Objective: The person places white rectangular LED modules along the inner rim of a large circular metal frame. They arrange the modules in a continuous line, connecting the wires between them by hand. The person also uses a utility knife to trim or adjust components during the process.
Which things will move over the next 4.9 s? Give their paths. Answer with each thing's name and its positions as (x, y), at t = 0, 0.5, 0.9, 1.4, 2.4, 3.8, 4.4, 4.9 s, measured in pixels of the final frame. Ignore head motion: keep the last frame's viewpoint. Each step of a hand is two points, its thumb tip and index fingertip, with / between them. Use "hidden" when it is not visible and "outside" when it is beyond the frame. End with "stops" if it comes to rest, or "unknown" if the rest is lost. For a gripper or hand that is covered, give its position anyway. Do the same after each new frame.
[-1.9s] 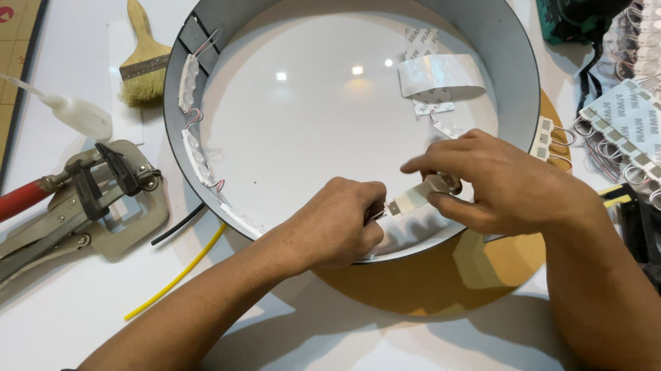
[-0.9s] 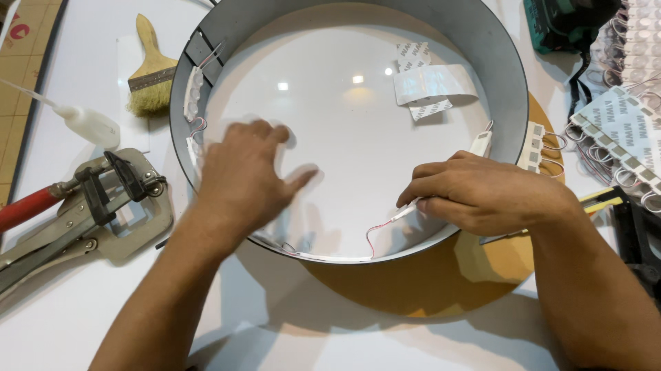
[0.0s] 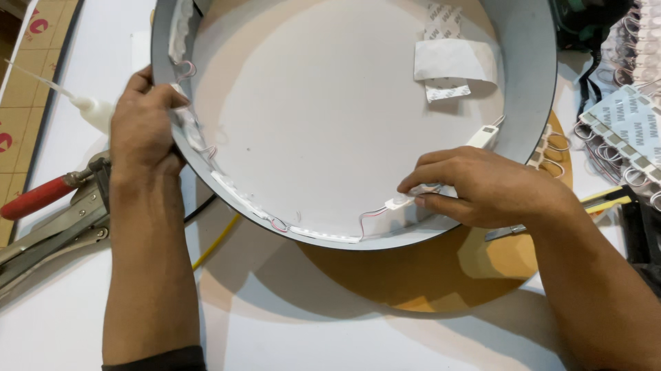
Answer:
large circular metal frame: (353, 82) (316, 63) (313, 66) (315, 66) (326, 58) (324, 78) (324, 75) (336, 68)
white rectangular LED module: (411, 196) (381, 206) (374, 215) (370, 214) (368, 206) (355, 216) (351, 215) (356, 215)
white rectangular LED module: (479, 140) (446, 136) (451, 145) (454, 145) (446, 142) (442, 150) (441, 151) (459, 153)
left hand: (182, 104)/(175, 64) (94, 56)/(82, 37) (85, 62)/(89, 72) (97, 77)/(99, 82) (93, 43)/(95, 57) (102, 68)/(101, 78) (102, 70)/(97, 83) (100, 73)/(119, 78)
right hand: (418, 200)/(402, 194) (386, 212)/(375, 204) (379, 218)/(371, 216) (369, 215)/(379, 219) (390, 230)/(375, 206) (375, 208)/(376, 224) (365, 207)/(365, 212) (380, 230)/(376, 223)

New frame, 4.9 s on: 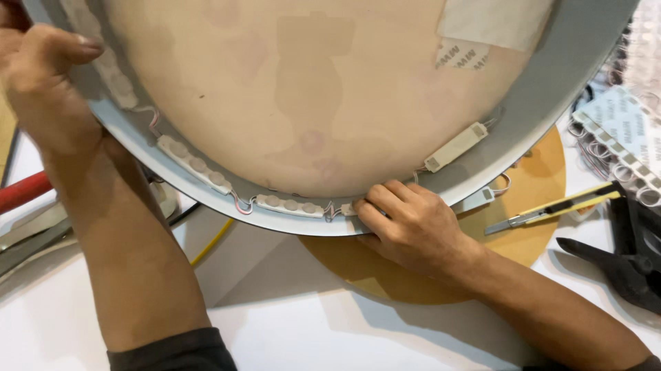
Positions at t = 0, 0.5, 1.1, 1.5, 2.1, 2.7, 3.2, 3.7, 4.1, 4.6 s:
large circular metal frame: (330, 57) (329, 55) (328, 52) (322, 50) (324, 49) (330, 53) (322, 50) (326, 59) (328, 57) (327, 41)
white rectangular LED module: (353, 208) (358, 212) (365, 217) (369, 204) (372, 204) (371, 202) (363, 204) (376, 201) (371, 202) (353, 204)
white rectangular LED module: (455, 146) (458, 156) (460, 168) (457, 145) (460, 146) (458, 145) (448, 145) (449, 144) (453, 147) (454, 147)
right hand: (377, 223)/(373, 215) (536, 120)/(534, 91) (552, 136)/(540, 137) (634, 134)/outside (574, 129)/(601, 107) (402, 192)/(391, 200) (387, 200)/(370, 199) (401, 208)/(396, 212) (404, 202)/(378, 201) (391, 214)/(360, 206)

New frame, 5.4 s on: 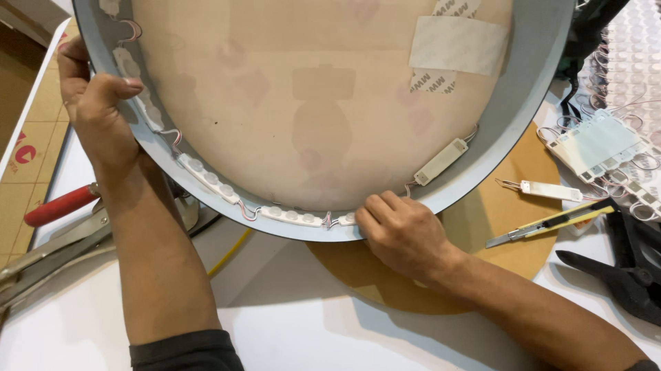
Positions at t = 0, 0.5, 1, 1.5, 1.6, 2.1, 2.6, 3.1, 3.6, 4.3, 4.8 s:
large circular metal frame: (325, 72) (334, 77) (326, 96) (348, 133) (351, 137) (365, 139) stops
white rectangular LED module: (351, 218) (359, 220) (357, 240) (363, 271) (362, 274) stops
white rectangular LED module: (441, 162) (439, 164) (422, 200) (434, 234) (433, 235) (418, 237) (446, 213) (429, 237) (426, 251) (432, 256) (431, 253)
left hand: (131, 82)/(98, 39) (137, 79)/(109, 38) (153, 88)/(127, 57) (206, 109)/(193, 85) (211, 111)/(202, 90) (294, 108)/(283, 76) (416, 259)/(406, 228) (382, 249)/(396, 231) (376, 257)/(387, 250) (378, 256)/(377, 263) (247, 128)/(201, 110)
right hand: (383, 213)/(378, 229) (397, 212)/(390, 228) (398, 225)/(387, 198) (439, 236)/(441, 237) (437, 235)/(438, 236) (415, 233)/(414, 236) (429, 235)/(424, 215) (437, 232)/(431, 243) (444, 248)/(421, 252) stops

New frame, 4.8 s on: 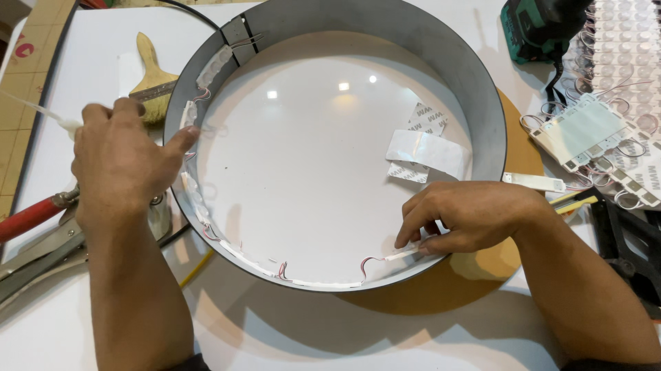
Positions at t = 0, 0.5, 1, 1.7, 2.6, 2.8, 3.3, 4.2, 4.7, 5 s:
large circular metal frame: (335, 139) (331, 132) (302, 112) (292, 104) (294, 108) (294, 110) (285, 115) (285, 109) (284, 103) (281, 97)
white rectangular LED module: (325, 283) (318, 278) (281, 256) (269, 246) (271, 243) (268, 241) (267, 237) (280, 234) (295, 238) (295, 242)
white rectangular LED module: (407, 254) (399, 241) (379, 232) (362, 242) (354, 241) (352, 244) (346, 239) (356, 244) (353, 244) (351, 245)
left hand: (207, 131)/(158, 114) (177, 141)/(171, 138) (72, 80)/(51, 79) (40, 83)/(45, 88) (50, 82)/(67, 101) (50, 89)/(57, 94) (60, 95)/(68, 104) (102, 82)/(97, 82) (109, 93)/(109, 84) (108, 95)/(109, 92)
right hand: (419, 250)/(399, 252) (415, 241)/(387, 236) (392, 236)/(370, 230) (370, 240)/(353, 243) (366, 261)/(358, 248) (383, 259)/(364, 244) (370, 230)/(364, 239) (373, 232)/(374, 237) (367, 228)/(369, 240) (374, 227)/(382, 253)

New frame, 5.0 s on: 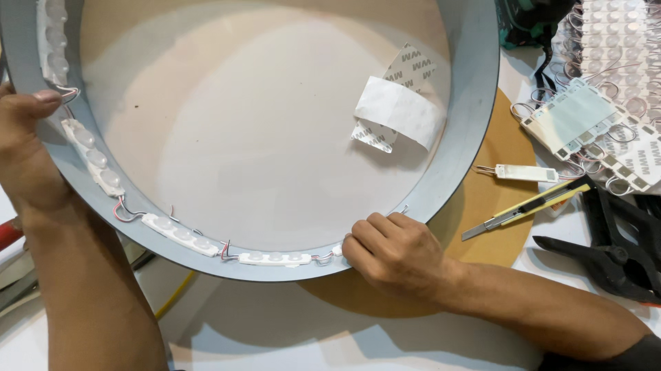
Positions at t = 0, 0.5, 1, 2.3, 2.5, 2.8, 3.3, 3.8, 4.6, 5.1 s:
large circular metal frame: (253, 93) (255, 100) (263, 107) (282, 116) (287, 120) (291, 120) (295, 123) (295, 124) (300, 125) (301, 129)
left hand: (48, 99)/(50, 96) (65, 108)/(74, 105) (89, 114)/(92, 114) (118, 119)/(122, 113) (122, 116)/(127, 112) (122, 114)/(128, 111) (122, 112)/(109, 116) (348, 279)/(341, 236) (347, 253)/(344, 249) (349, 252)/(343, 251)
right hand: (363, 229)/(373, 256) (371, 224)/(374, 249) (377, 220)/(378, 249) (350, 237)/(366, 244) (353, 252)/(365, 254) (361, 248)/(367, 251) (344, 267)/(361, 254) (366, 257)/(372, 240) (386, 254)/(381, 241) (387, 248)/(383, 238)

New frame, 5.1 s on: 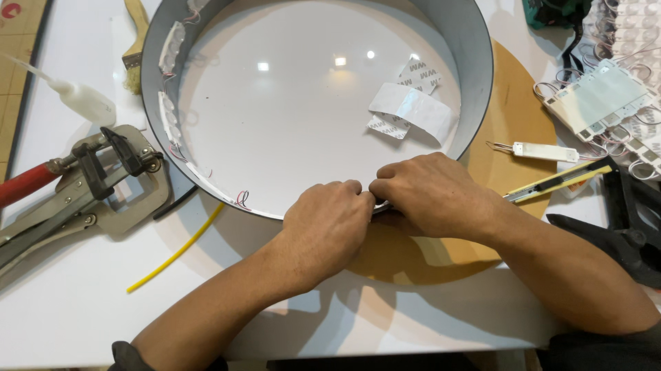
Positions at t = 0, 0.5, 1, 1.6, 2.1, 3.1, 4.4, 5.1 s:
large circular metal frame: (317, 88) (316, 83) (321, 81) (365, 96) (368, 93) (369, 101) (354, 125) (357, 117)
left hand: (356, 209)/(351, 211) (363, 204)/(355, 210) (369, 209)/(361, 212) (358, 243)/(354, 241) (379, 240)/(370, 237) (258, 184)/(210, 154) (194, 136)/(157, 96) (199, 158)/(162, 91)
right hand: (394, 212)/(391, 203) (389, 212)/(390, 201) (393, 216)/(392, 202) (421, 240)/(413, 234) (426, 242)/(422, 231) (504, 100)/(534, 37) (497, 69)/(521, 3) (521, 126)/(523, 101)

